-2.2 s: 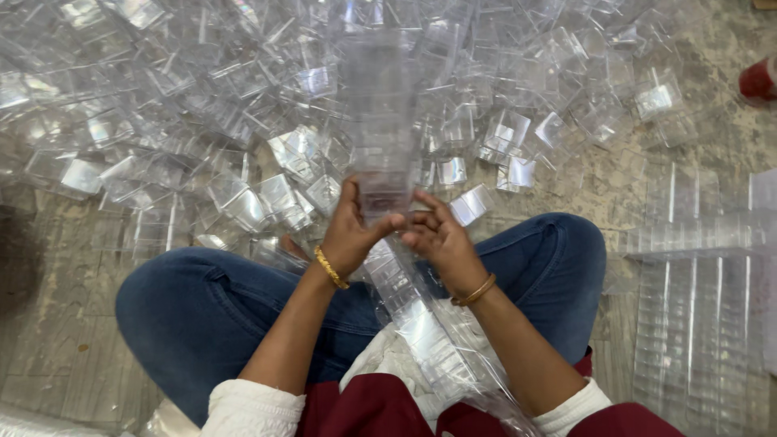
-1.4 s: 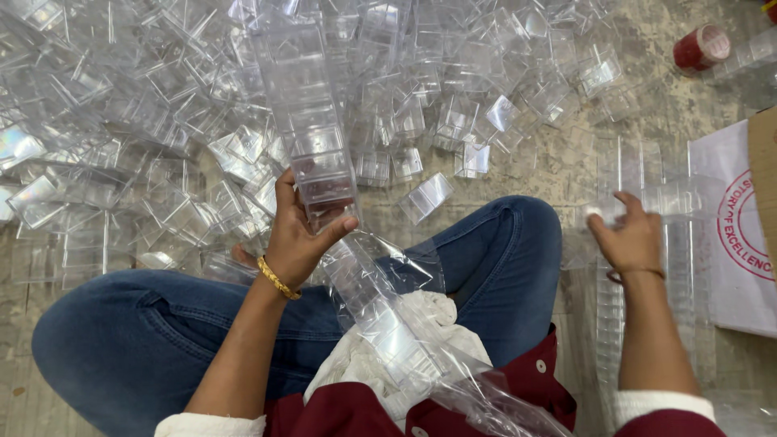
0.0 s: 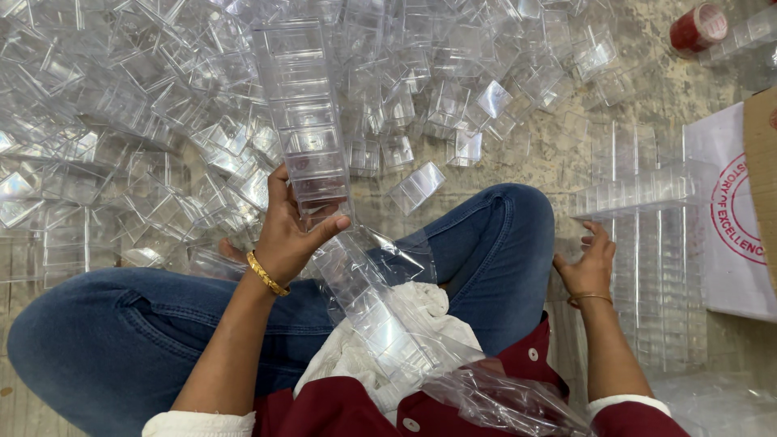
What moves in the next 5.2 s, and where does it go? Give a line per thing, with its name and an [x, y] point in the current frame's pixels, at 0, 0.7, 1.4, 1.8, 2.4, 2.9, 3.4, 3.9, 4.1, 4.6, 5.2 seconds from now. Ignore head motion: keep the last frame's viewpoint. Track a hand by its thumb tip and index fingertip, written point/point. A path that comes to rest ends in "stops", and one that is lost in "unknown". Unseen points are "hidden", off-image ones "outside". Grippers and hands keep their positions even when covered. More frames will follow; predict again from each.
long stack of clear plastic boxes: [303, 121] [305, 130] [352, 263] [294, 206] stops
small clear plastic box: hidden [571, 254] [598, 208] [393, 212] [428, 185] [385, 204] [349, 194] [357, 195] [365, 195] [375, 203] [583, 148]
small clear plastic box: hidden hidden hidden hidden hidden hidden hidden [588, 139] [460, 166] [389, 190] [584, 142]
left hand: [348, 221]/[302, 161] [352, 218]/[309, 160] [300, 280]/[317, 220] [360, 236]/[347, 166] [363, 221]/[326, 159] [376, 243]/[333, 160] [339, 206]/[333, 169] [347, 209]/[338, 173] [353, 214]/[346, 180] [367, 225]/[343, 175] [292, 186]/[282, 159]
right hand: [553, 258]/[589, 223] [548, 258]/[570, 241] [573, 215]/[610, 195] [398, 224]/[412, 181] [420, 205]/[441, 164] [390, 209]/[406, 173] [513, 174]/[512, 142] [552, 145]/[600, 116] [448, 172]/[473, 136] [388, 203]/[391, 163] [564, 165]/[592, 131]

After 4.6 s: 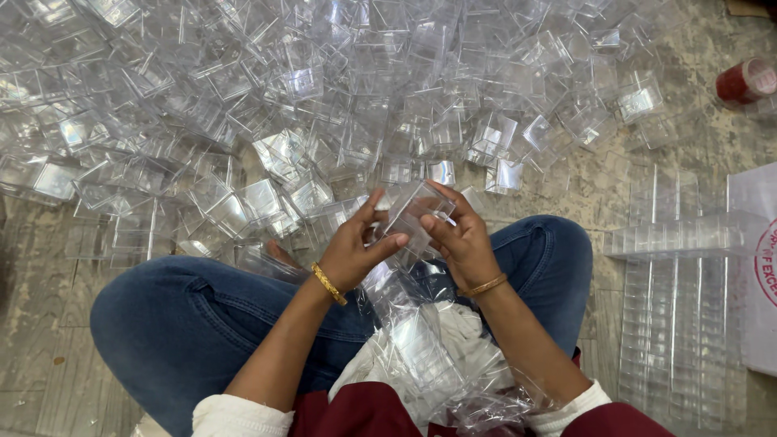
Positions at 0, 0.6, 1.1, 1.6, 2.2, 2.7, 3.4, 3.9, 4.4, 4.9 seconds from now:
long stack of clear plastic boxes: [374, 212] [374, 212] [387, 204] [398, 170] [372, 188] [387, 193] [395, 194] [394, 198] [415, 214] [372, 192]
small clear plastic box: [413, 221] [620, 188] hidden hidden hidden hidden hidden hidden hidden hidden
small clear plastic box: [427, 210] [623, 182] hidden hidden hidden hidden hidden hidden hidden hidden
left hand: [404, 241]/[383, 191] [336, 197]/[330, 171] [358, 242]/[353, 192] [358, 205]/[332, 159] [362, 198]/[359, 186] [380, 211]/[372, 187] [384, 216]/[379, 190] [409, 235]/[383, 189] [411, 253]/[394, 193] [368, 219]/[353, 168]
right hand: [426, 222]/[431, 184] [600, 203]/[631, 172] [557, 221]/[574, 207] [412, 236]/[432, 187] [402, 254]/[401, 212] [402, 253]/[405, 216] [413, 250]/[415, 229] [415, 247]/[419, 221] [454, 217]/[463, 174] [500, 187]/[492, 161]

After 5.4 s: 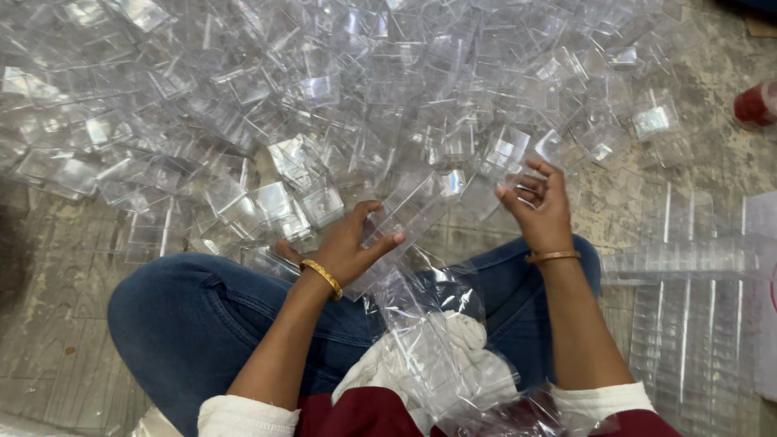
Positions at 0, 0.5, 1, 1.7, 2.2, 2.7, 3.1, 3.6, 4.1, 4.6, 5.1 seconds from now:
long stack of clear plastic boxes: [395, 231] [437, 229] [431, 248] [418, 258] [409, 259] [405, 258] [404, 253] [386, 259] [387, 263] [389, 265] [399, 263]
small clear plastic box: [488, 194] [522, 180] [511, 196] [488, 207] [477, 206] [467, 214] [495, 201] [601, 236] [604, 238] hidden hidden
left hand: [402, 239]/[377, 203] [409, 258]/[396, 223] [410, 265]/[404, 236] [399, 243]/[401, 230] [397, 225]/[408, 219] [411, 237]/[422, 213] [423, 229]/[434, 200] [410, 222]/[414, 193] [415, 226]/[418, 197] [419, 241]/[427, 204] [426, 249]/[434, 207]
right hand: [494, 195]/[521, 162] [547, 195]/[534, 179] [520, 210]/[517, 202] [509, 217]/[511, 206] [490, 203]/[491, 181] [485, 204]/[486, 181] [503, 197]/[515, 173] [579, 234]/[627, 211] [589, 236]/[641, 216] [482, 216]/[481, 186] [517, 192]/[513, 175]

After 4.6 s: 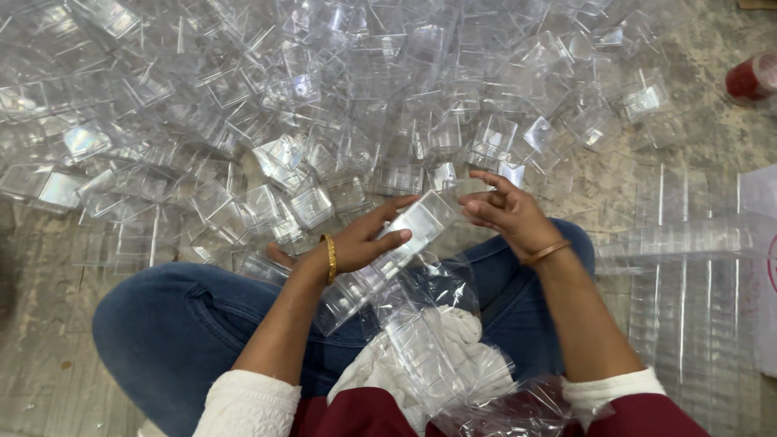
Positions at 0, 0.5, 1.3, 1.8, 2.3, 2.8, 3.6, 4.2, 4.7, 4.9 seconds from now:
long stack of clear plastic boxes: [382, 262] [392, 260] [383, 255] [382, 254] [383, 255] [400, 252] [386, 260] stops
small clear plastic box: hidden hidden [544, 188] [522, 203] [524, 221] [469, 192] [535, 198] [595, 223] hidden hidden
small clear plastic box: hidden hidden hidden hidden hidden hidden hidden [518, 202] [518, 202] [537, 190]
right hand: [474, 207]/[473, 177] [509, 181]/[504, 164] [534, 207]/[545, 167] [525, 227]/[535, 164] [538, 217]/[524, 173] [489, 185]/[480, 192] [563, 187]/[581, 165] [586, 222]/[606, 191] [567, 224]/[583, 196] [543, 193]/[552, 173]

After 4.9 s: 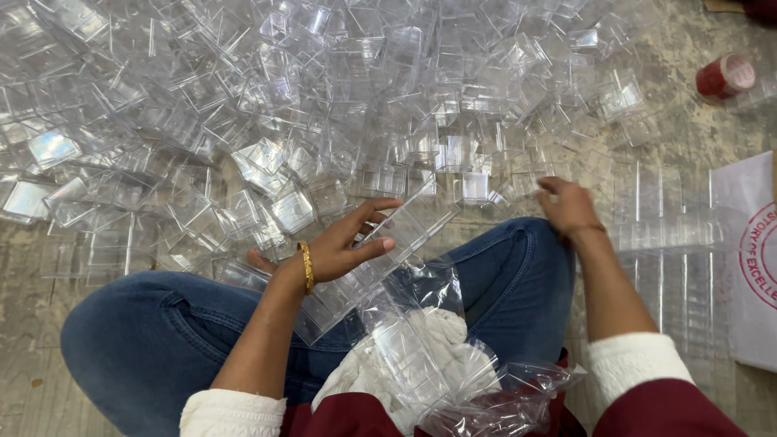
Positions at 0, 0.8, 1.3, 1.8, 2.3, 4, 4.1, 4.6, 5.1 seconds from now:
long stack of clear plastic boxes: [374, 262] [378, 258] [388, 258] [355, 231] [382, 257] [556, 171] [599, 172] [630, 329] [527, 283]
clear plastic bag with stacked boxes: [419, 352] [419, 352] [419, 352] [419, 352] [419, 352] [419, 316] [420, 312] [480, 289] [494, 276]
small clear plastic box: [520, 189] [463, 170] [453, 196] hidden hidden hidden hidden hidden hidden
left hand: [392, 244]/[398, 202] [395, 246]/[400, 200] [406, 240]/[411, 199] [354, 176]/[360, 127] [336, 171]/[328, 167] [505, 393]/[520, 359] [538, 411]/[544, 398] [517, 241]/[569, 216] [675, 372]/[689, 349]
right hand: [525, 193]/[534, 172] [483, 168]/[482, 145] [472, 199]/[463, 177] [369, 292]/[362, 247] [406, 321]/[386, 301] [544, 269]/[574, 222] [575, 275]/[608, 228] [677, 402]/[690, 341] [585, 362]/[581, 321]

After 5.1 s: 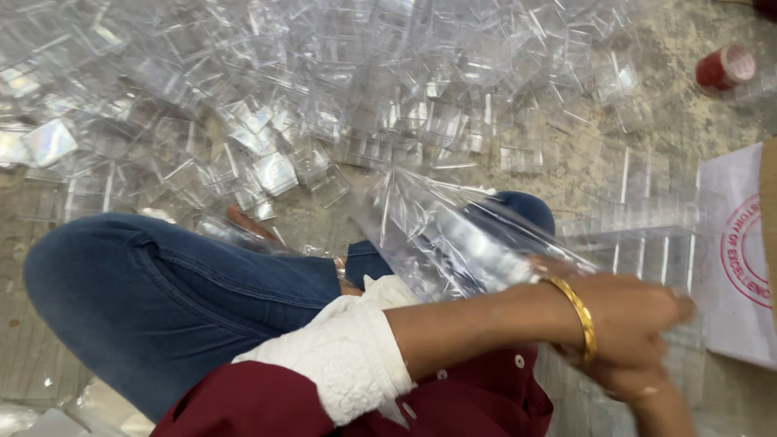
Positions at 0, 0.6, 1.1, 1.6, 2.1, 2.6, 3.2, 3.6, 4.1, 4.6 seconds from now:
long stack of clear plastic boxes: [504, 255] [414, 206] stops
clear plastic bag with stacked boxes: [474, 249] [425, 231] stops
small clear plastic box: hidden hidden [255, 171] [312, 170] [329, 157] [343, 158] [326, 157] [193, 76] [211, 78] [216, 109]
short stack of clear plastic boxes: hidden hidden hidden hidden hidden hidden hidden [268, 195] [309, 200] [309, 176]
left hand: [642, 349]/[659, 328] [260, 191]/[256, 148] [256, 172]/[238, 131] [295, 137]/[305, 175] [327, 190]/[312, 154] [334, 192]/[319, 166] [327, 156]/[325, 136] [142, 61]/[181, 53] [165, 61]/[186, 37] [176, 82]/[201, 74]
right hand: [560, 340]/[559, 301] [590, 254]/[609, 209] [336, 210]/[354, 171] [324, 204]/[339, 151] [337, 189]/[352, 125] [350, 190]/[358, 126] [352, 197]/[347, 145] [270, 230]/[242, 214] [308, 236]/[303, 229] [581, 208]/[588, 189]

